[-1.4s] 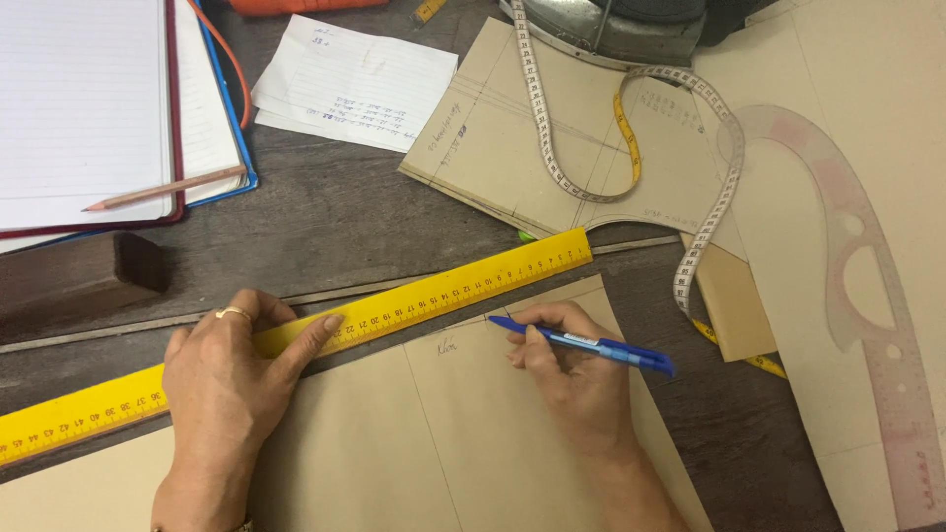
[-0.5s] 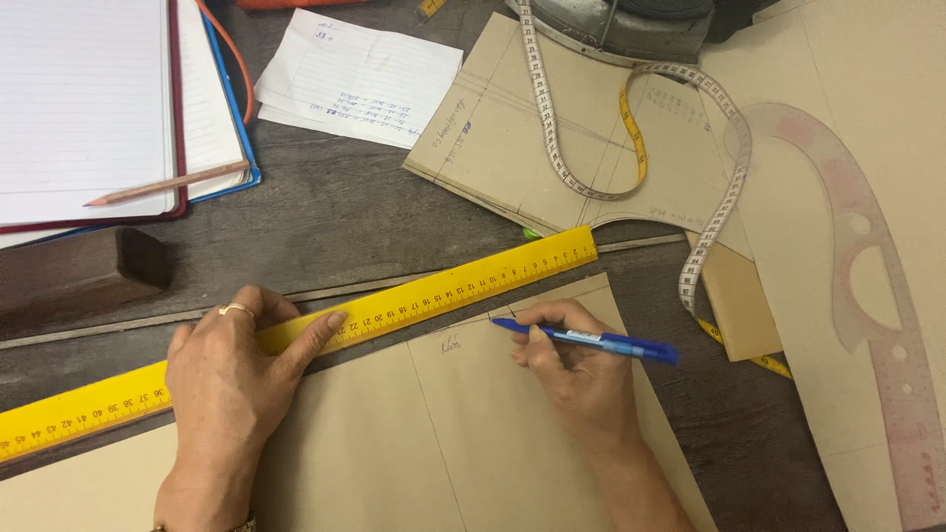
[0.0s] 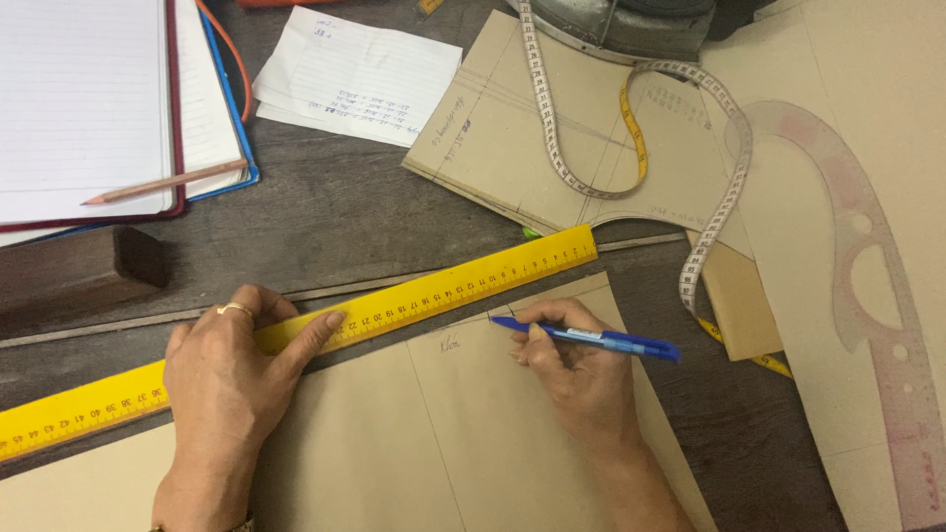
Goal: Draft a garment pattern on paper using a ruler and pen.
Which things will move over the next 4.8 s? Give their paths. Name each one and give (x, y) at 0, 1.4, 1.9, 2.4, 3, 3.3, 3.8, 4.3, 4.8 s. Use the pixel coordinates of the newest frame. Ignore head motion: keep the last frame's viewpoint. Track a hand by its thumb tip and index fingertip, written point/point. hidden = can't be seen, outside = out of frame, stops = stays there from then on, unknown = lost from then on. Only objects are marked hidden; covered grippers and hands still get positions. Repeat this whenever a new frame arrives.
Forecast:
blue ballpoint pen: (587, 337) (615, 314) (599, 317) (591, 319) (594, 317) (591, 325) (591, 321) (593, 319) (590, 328)
right hand: (531, 331)/(519, 324) (559, 305)/(549, 306) (536, 320)/(534, 308) (530, 324)/(526, 320) (536, 321)/(525, 318) (527, 317)/(522, 309) (530, 323)/(522, 318) (533, 324)/(525, 321) (527, 331)/(523, 329)

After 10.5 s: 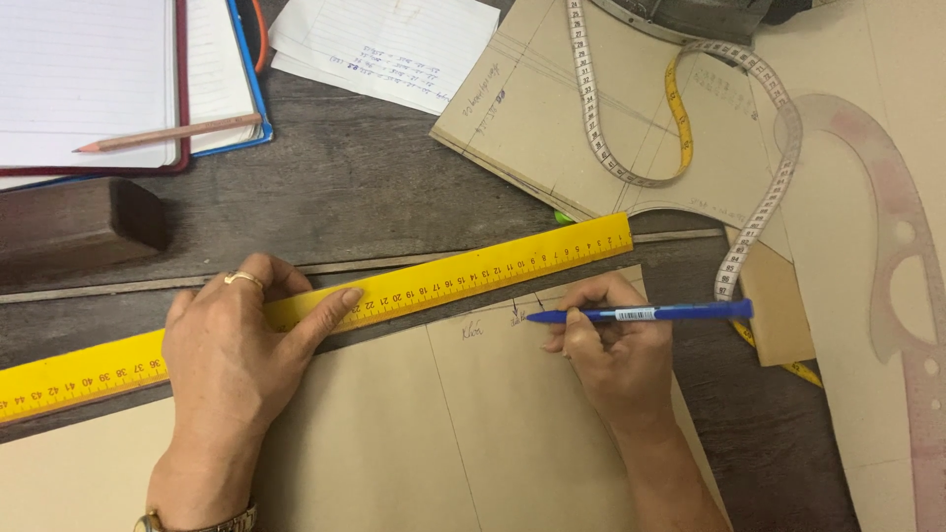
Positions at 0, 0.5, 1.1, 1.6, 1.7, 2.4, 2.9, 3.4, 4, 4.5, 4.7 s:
blue ballpoint pen: (639, 313) (641, 312) (646, 309) (682, 306) (692, 306) (602, 317) (591, 312) (602, 330) (714, 435) (603, 436) (601, 433)
yellow straight ruler: (321, 307) (320, 307) (320, 308) (318, 304) (316, 294) (308, 274) (323, 268) (338, 269) (331, 257) stops
large brown pattern paper sheet: (352, 449) (352, 449) (352, 449) (352, 449) (352, 449) (352, 449) (352, 449) (352, 449) outside outside outside
left hand: (352, 295)/(295, 306) (353, 294)/(297, 305) (352, 295)/(295, 306) (352, 292)/(301, 295) (340, 297)/(305, 280) (323, 272)/(281, 272) outside/(349, 495) outside outside outside/(374, 504) outside/(373, 510)
right hand: (571, 312)/(564, 316) (573, 309)/(565, 311) (579, 311)/(570, 310) (610, 288)/(598, 286) (624, 273)/(615, 267) (562, 278)/(545, 254) (561, 287)/(553, 257) (567, 298)/(552, 274) (682, 407)/(685, 362) (563, 436)/(580, 366) (560, 434)/(579, 365)

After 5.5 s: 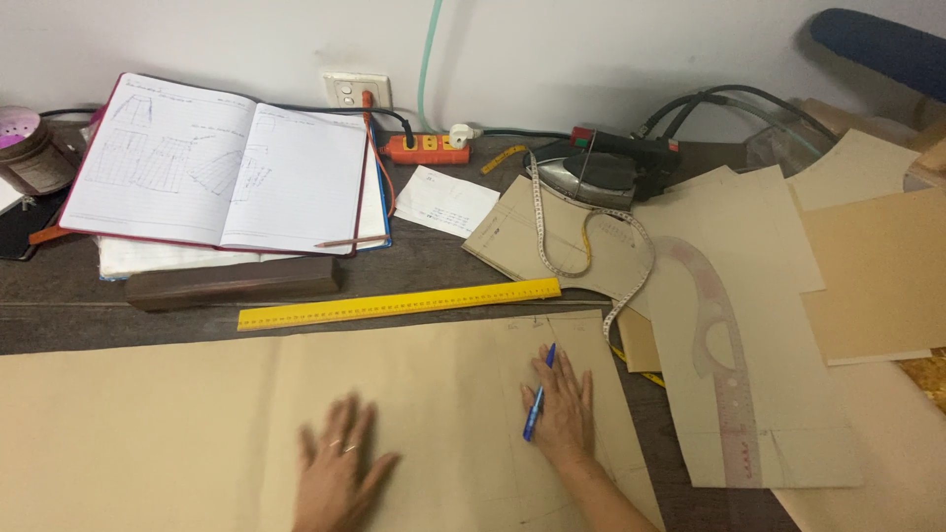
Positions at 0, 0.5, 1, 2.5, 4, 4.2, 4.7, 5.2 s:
blue ballpoint pen: (540, 393) (540, 394) (580, 409) stops
large brown pattern paper sheet: (321, 434) (326, 443) (356, 428) (341, 457) stops
left hand: (395, 455)/(370, 404) (349, 477)/(313, 435) (339, 472)/(308, 425) (344, 469)/(314, 426) stops
right hand: (523, 389)/(532, 361) (527, 389)/(534, 363) (561, 408)/(565, 376) stops

